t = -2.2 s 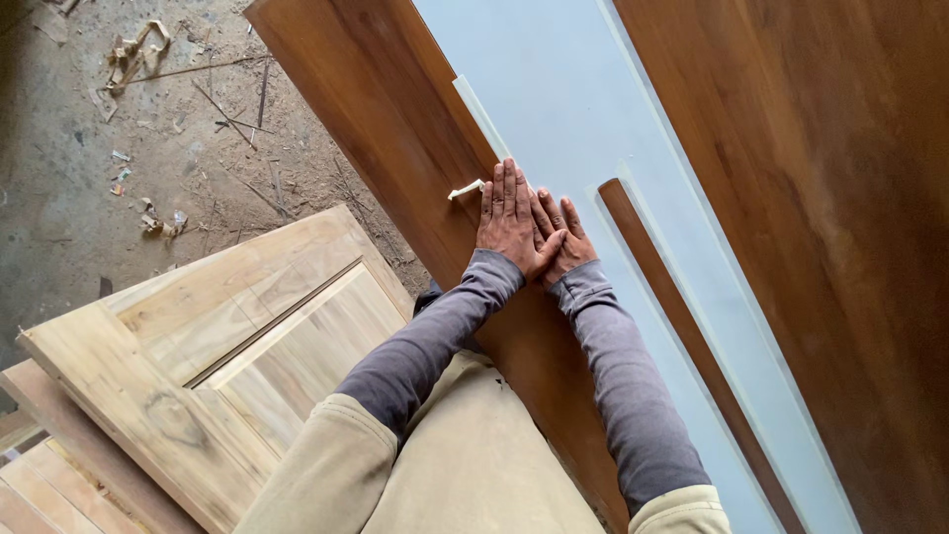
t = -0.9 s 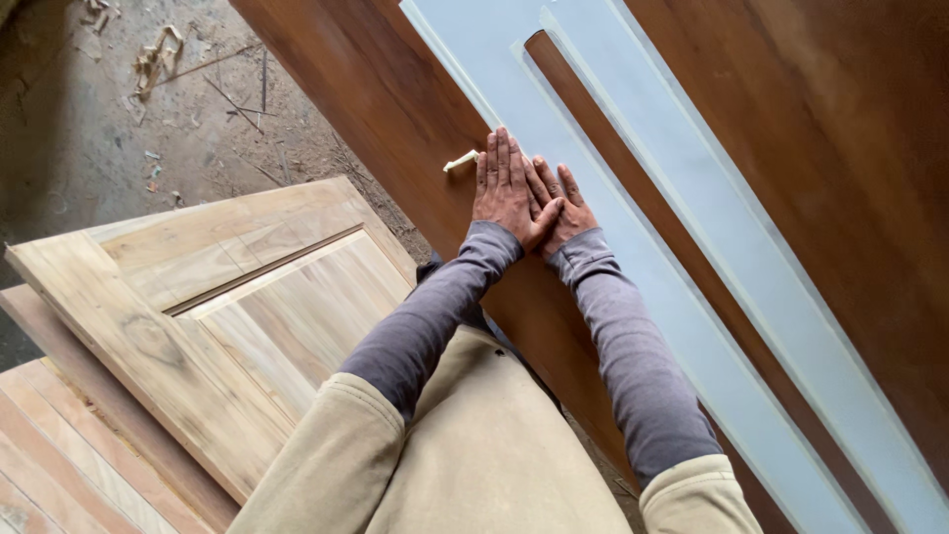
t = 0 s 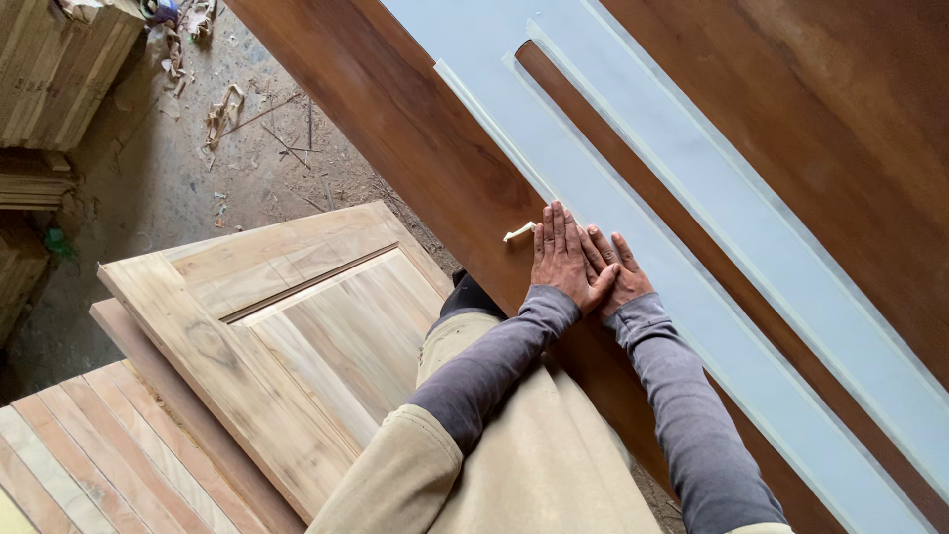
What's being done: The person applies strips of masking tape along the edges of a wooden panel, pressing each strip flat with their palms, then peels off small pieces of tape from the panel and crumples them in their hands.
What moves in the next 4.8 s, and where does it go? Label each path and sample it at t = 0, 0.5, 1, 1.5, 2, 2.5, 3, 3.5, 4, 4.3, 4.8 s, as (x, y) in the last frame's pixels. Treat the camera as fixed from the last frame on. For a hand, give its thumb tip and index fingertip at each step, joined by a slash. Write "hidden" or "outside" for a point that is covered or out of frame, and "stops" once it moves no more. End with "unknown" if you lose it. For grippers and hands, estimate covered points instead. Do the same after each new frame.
twisted scrap of masking tape: (519, 231) (568, 280) (601, 317) (493, 220) (420, 134) (420, 134) (419, 132) (418, 133) (418, 134) (425, 139) (438, 131)
long strip of masking tape: (494, 133) (494, 133) (494, 133) (494, 133) (494, 133) (494, 133) (494, 133) (494, 133) (494, 133) (494, 133) (580, 226)
left hand: (624, 260)/(563, 195) (673, 315)/(615, 244) (707, 353)/(650, 281) (554, 227)/(524, 178) (489, 109)/(470, 82) (484, 117)/(472, 93) (484, 122)/(473, 102) (483, 125)/(473, 107) (483, 126)/(463, 103) (483, 130)/(470, 103) (508, 131)/(477, 99)
right hand: (587, 283)/(574, 237) (624, 326)/(617, 283) (644, 362)/(647, 317) (638, 377)/(656, 323) (638, 377)/(655, 326) (638, 379)/(654, 331) stops

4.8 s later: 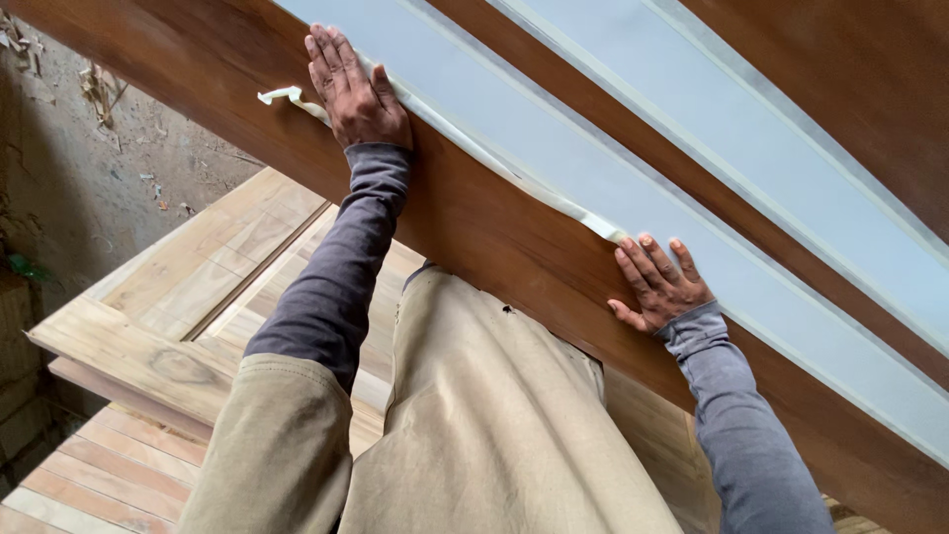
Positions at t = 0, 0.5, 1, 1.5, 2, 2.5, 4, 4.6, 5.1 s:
long strip of masking tape: (497, 162) (517, 170) (499, 147) (463, 132) (510, 165) (527, 185) (528, 133) (589, 191) (653, 262)
left hand: (377, 47)/(321, 9) (385, 32)/outside (407, 42)/(348, 8) (437, 59)/(384, 23) (477, 85)/(428, 53) (543, 148)/(483, 107) (582, 138)/(481, 96) (660, 206)/(567, 168) (745, 297)/(676, 250)
right hand: (611, 299)/(620, 247) (611, 292)/(620, 238) (612, 283)/(622, 228) (532, 216)/(524, 153) (424, 130)/(404, 45) (430, 152)/(402, 60) (547, 221)/(540, 151) (600, 266)/(600, 209) (674, 314)/(672, 273)

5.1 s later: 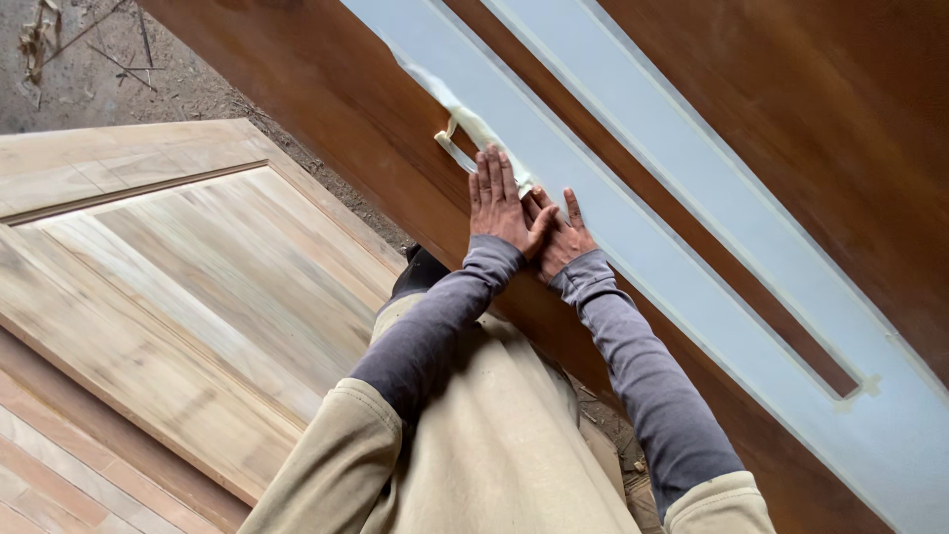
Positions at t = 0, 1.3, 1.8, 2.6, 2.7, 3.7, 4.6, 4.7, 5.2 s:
long strip of masking tape: (466, 122) hidden (374, 65) (404, 60) (403, 101) (398, 80) (394, 87) (389, 86) (412, 82)
left hand: (562, 198)/(497, 136) (384, 27)/(376, 22) (382, 35)/(373, 28) (406, 76)/(405, 68) (410, 81)/(395, 60) (398, 49)/(396, 39) (398, 68)/(401, 58) (400, 63)/(394, 49) (406, 70)/(403, 67)
right hand: (520, 247)/(514, 196) (584, 198)/(604, 188) (582, 194)/(605, 184) (461, 131)/(460, 65) (440, 117)/(431, 45) (582, 204)/(594, 185) (579, 186)/(598, 171) (578, 186)/(596, 172) (562, 175)/(579, 156)

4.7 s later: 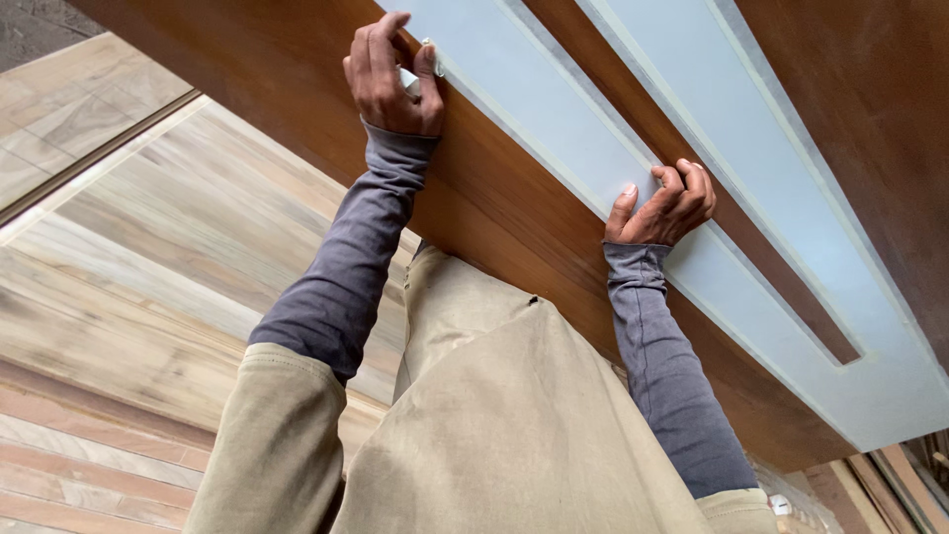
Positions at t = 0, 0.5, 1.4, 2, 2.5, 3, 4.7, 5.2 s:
long strip of masking tape: (411, 83) (437, 65) (439, 131) (440, 170) hidden hidden hidden hidden
left hand: (423, 46)/(415, 31) (427, 45)/(425, 48) (491, 100)/(416, 34) (557, 156)/(484, 87) unknown
right hand: (633, 187)/(657, 171) (619, 177)/(642, 158) (450, 105)/(424, 44) (496, 151)/(487, 105) unknown

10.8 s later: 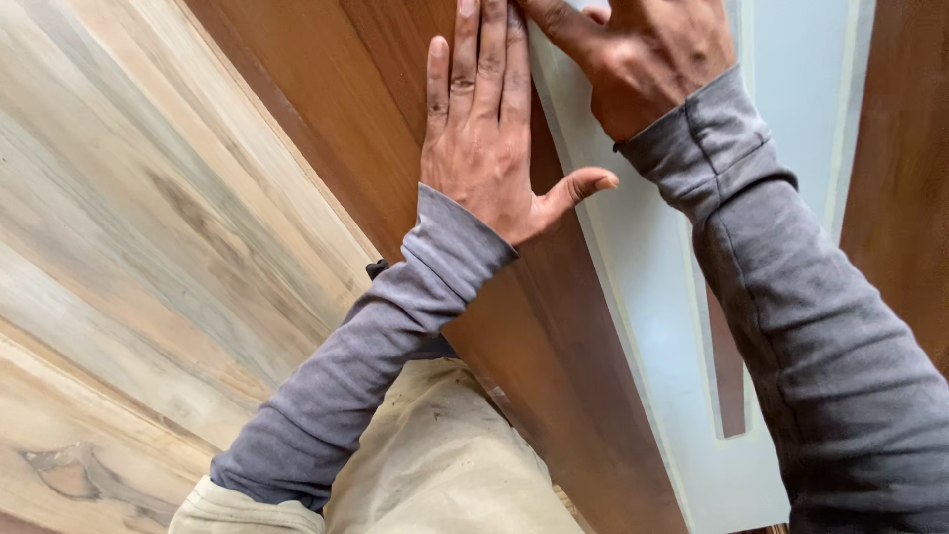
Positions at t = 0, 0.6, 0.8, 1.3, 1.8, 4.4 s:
left hand: (615, 170)/(501, 17) (586, 135)/outside (583, 128)/outside (548, 77)/outside (563, 134)/outside (619, 171)/(513, 17)

